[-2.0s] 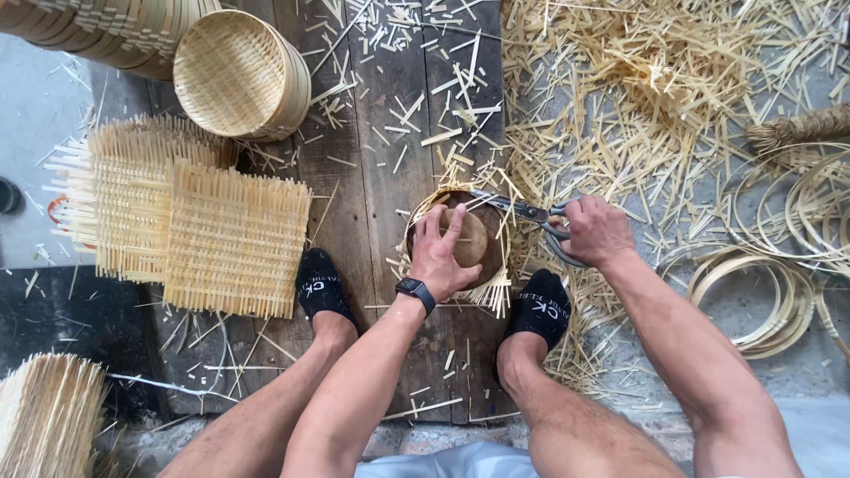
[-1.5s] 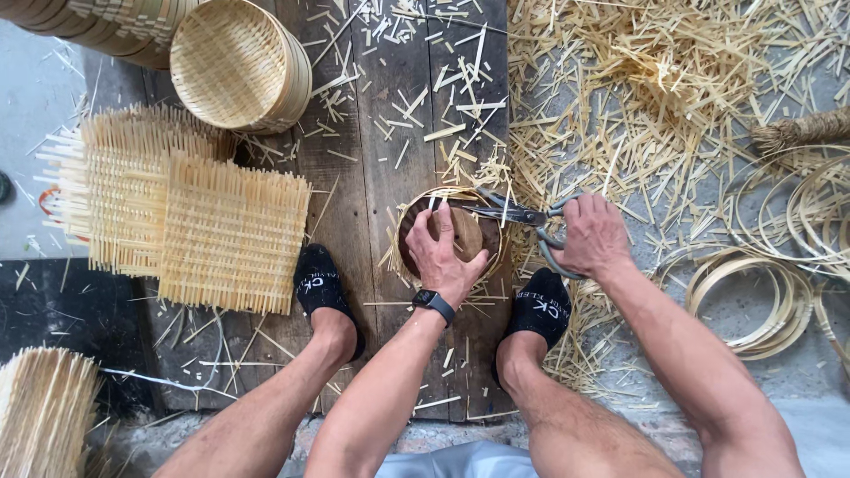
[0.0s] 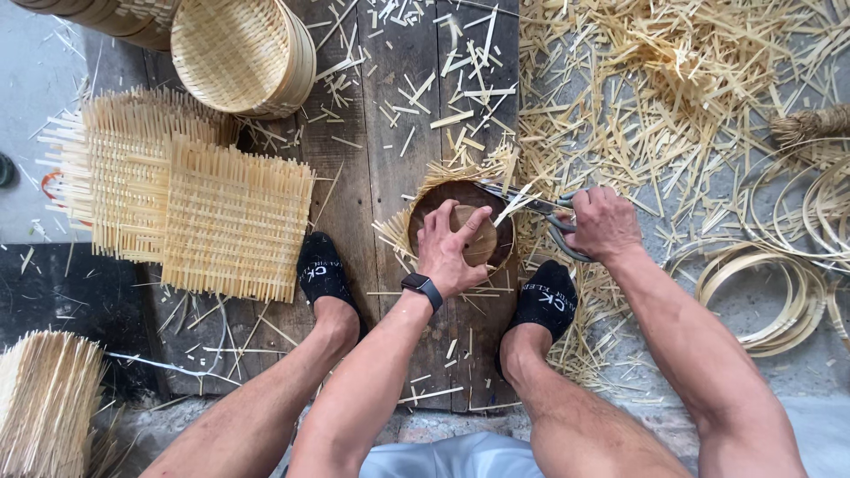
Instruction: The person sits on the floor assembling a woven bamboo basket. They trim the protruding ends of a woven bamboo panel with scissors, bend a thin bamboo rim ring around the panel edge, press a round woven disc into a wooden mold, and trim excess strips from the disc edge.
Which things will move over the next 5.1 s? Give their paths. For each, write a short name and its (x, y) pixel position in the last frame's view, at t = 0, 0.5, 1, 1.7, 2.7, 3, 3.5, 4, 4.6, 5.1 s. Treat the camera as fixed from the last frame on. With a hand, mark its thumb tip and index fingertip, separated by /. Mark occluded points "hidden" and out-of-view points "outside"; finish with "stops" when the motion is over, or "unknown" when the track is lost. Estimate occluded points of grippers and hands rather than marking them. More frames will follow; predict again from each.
large metal scissors: (545, 208) (530, 210) (536, 207) (537, 210) (619, 173) stops
round dark wooden mold: (461, 232) (466, 232) (455, 232) (461, 235) (475, 234) (483, 234) (479, 229) (474, 218) (502, 219) (545, 233)
shallow woven bamboo basket: (458, 231) (465, 230) (454, 231) (461, 235) (475, 233) (483, 233) (478, 232) (473, 221) (484, 194) (412, 78)
left hand: (481, 270)/(488, 209) (492, 269)/(481, 203) (460, 278)/(481, 207) (462, 275)/(494, 224) (460, 174)/(454, 178) (475, 173)/(468, 177) (440, 240)/(438, 234) (452, 243)/(452, 238) (473, 218)/(467, 193) (369, 151)/(367, 135)
right hand: (559, 218)/(582, 206) (553, 220)/(578, 202) (559, 209)/(573, 209) (559, 216)/(576, 209) (528, 217)/(529, 208) (516, 205)/(523, 214) (523, 231)/(518, 235) (513, 236)/(515, 244) (503, 222)/(496, 209) (578, 242)/(562, 225)

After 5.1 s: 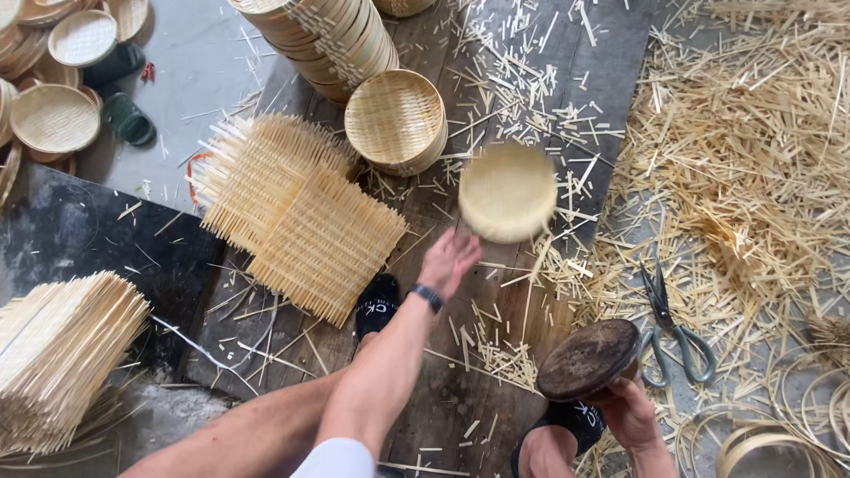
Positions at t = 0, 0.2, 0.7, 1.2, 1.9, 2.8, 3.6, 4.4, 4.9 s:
round dark wooden mold: (588, 360) (569, 351) (512, 308) (507, 305) (507, 305) hidden hidden hidden hidden
shallow woven bamboo basket: (507, 193) (521, 14) hidden hidden hidden hidden hidden hidden hidden
woven bamboo panel: (327, 246) (327, 246) (327, 246) (328, 249) (344, 183) (502, 321) (520, 324) stops
thin bamboo rim ring: hidden hidden hidden hidden hidden hidden (739, 407) (587, 469) (571, 320)
left hand: (455, 236)/(455, 223) (520, 277)/(515, 304) (369, 269)/(369, 223) (369, 274)/(359, 247) (354, 266)/(356, 243) (454, 317)/(447, 305) (516, 302)/(511, 279) (571, 307)/(541, 364) (478, 268)/(504, 279)
right hand: (616, 379)/(601, 358) (600, 364)/(580, 345) (538, 345)/(532, 336) (542, 353)/(532, 357) (574, 344)/(555, 340) (556, 347)/(564, 336) outside (576, 382)/(581, 376) (699, 339)/(652, 339)

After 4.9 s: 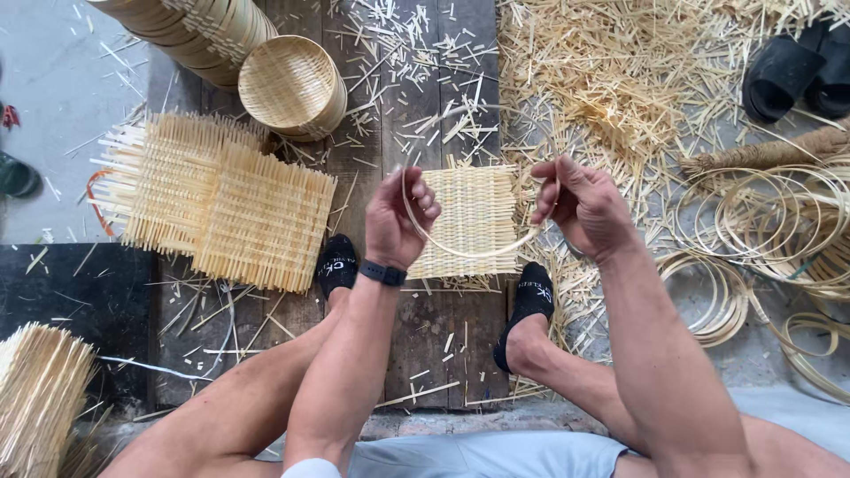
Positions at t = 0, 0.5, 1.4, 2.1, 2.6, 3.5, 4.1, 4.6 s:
large metal scissors: (576, 204) (576, 204) (576, 204) (576, 204) (576, 204) (576, 204) (572, 214) (575, 248)
thin bamboo rim ring: (478, 182) (476, 243) (449, 232) (451, 236) (464, 231) (452, 234) hidden hidden
left hand: (393, 168)/(418, 172) (438, 189)/(422, 208) (404, 225)/(398, 217) (406, 230)/(401, 224) (448, 194)/(451, 192) (456, 192)/(452, 191) (463, 251)/(439, 218) (478, 259)/(470, 208)
right hand: (568, 154)/(539, 172) (519, 193)/(535, 222) (493, 221)/(496, 217) (493, 223)/(496, 216) (427, 285)/(426, 240) (533, 153)/(528, 151) (573, 244)/(594, 222) (557, 258)/(562, 268)

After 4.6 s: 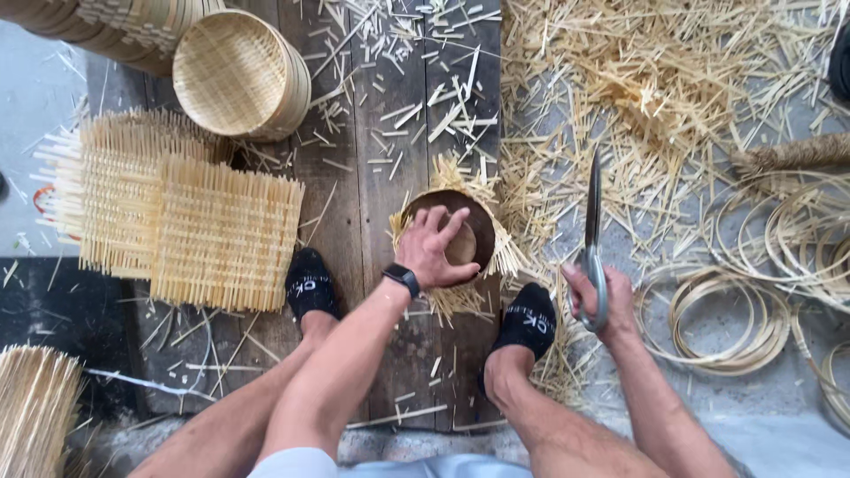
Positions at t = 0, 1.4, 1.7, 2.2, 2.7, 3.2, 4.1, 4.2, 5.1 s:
large metal scissors: (591, 252) (532, 228) (538, 225) (524, 224) (513, 227) (524, 225) (514, 226) (518, 228) (514, 221)
left hand: (472, 272)/(464, 211) (464, 279)/(468, 221) (475, 266)/(427, 207) (477, 261)/(441, 205) (458, 284)/(474, 228) (472, 278)/(452, 214) (476, 274)/(461, 213) (467, 278)/(463, 217) (462, 278)/(459, 218)
right hand: (566, 272)/(571, 282) (542, 241)/(566, 228) (541, 241)/(570, 240) (539, 244)/(559, 229) (535, 240)/(556, 234) (537, 235)/(556, 229) (539, 238)/(555, 225) (542, 234)/(555, 230) (530, 239)/(557, 221)

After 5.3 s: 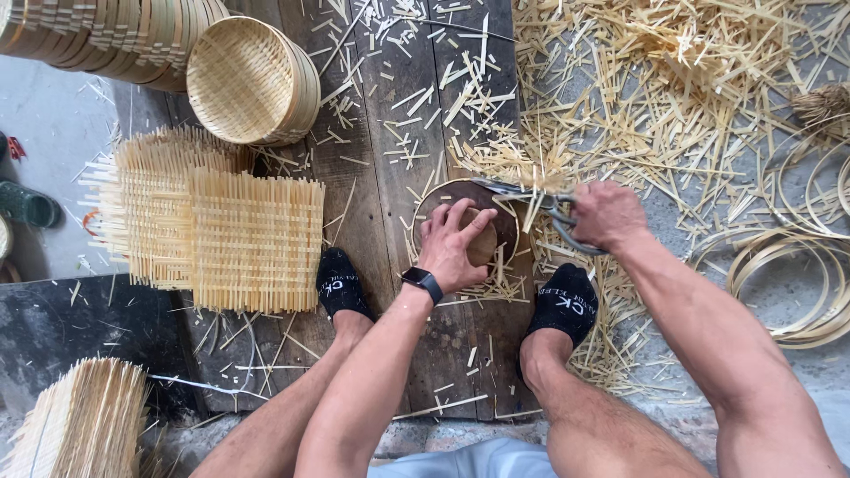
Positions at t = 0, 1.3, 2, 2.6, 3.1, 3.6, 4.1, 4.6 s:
large metal scissors: (545, 200) (623, 163) stops
round dark wooden mold: (465, 231) (485, 244) (481, 221) (508, 237) (557, 239) (479, 215) (480, 212) hidden
woven bamboo panel: (465, 231) (488, 246) (480, 225) (478, 208) (411, 80) outside stops
thin bamboo rim ring: (465, 231) (488, 246) (480, 225) (478, 208) (411, 80) outside stops
woven bamboo panel: (255, 242) (255, 242) (255, 242) (255, 242) (255, 242) (255, 242) (247, 231) (412, 191)
left hand: (480, 272)/(495, 212) (447, 233)/(442, 229) (466, 255)/(466, 251) (445, 201)/(457, 209) (386, 166)/(376, 161) (429, 210)/(423, 196) (321, 253)/(269, 218) (424, 258)/(449, 227)
right hand: (571, 208)/(590, 208) (530, 241)/(530, 245) (518, 245)/(517, 250) (524, 251)/(520, 215) (582, 249)/(561, 226) (526, 222)/(512, 218) (517, 231)/(509, 234) (564, 200)/(527, 204)

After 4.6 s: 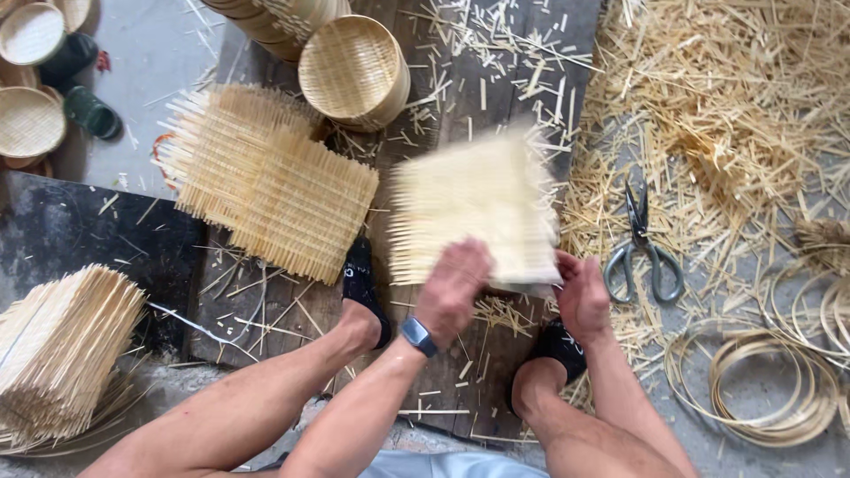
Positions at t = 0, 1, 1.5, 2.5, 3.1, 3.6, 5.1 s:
woven bamboo panel: (471, 212) (515, 270) stops
thin bamboo rim ring: hidden (745, 397) (739, 391) (590, 436) (558, 415) (539, 311) (505, 254)
left hand: (457, 275)/(491, 253) (424, 255)/(397, 232) (465, 248)/(455, 225) (533, 302)/(548, 332) (512, 272)/(503, 328) (491, 221)/(498, 249) (457, 235)/(451, 227)
right hand: (589, 262)/(554, 258) (690, 359)/(722, 364) (679, 406)/(695, 401) (551, 354)/(569, 337) (518, 333)/(539, 334) (631, 270)/(590, 265) (558, 257)/(563, 251)

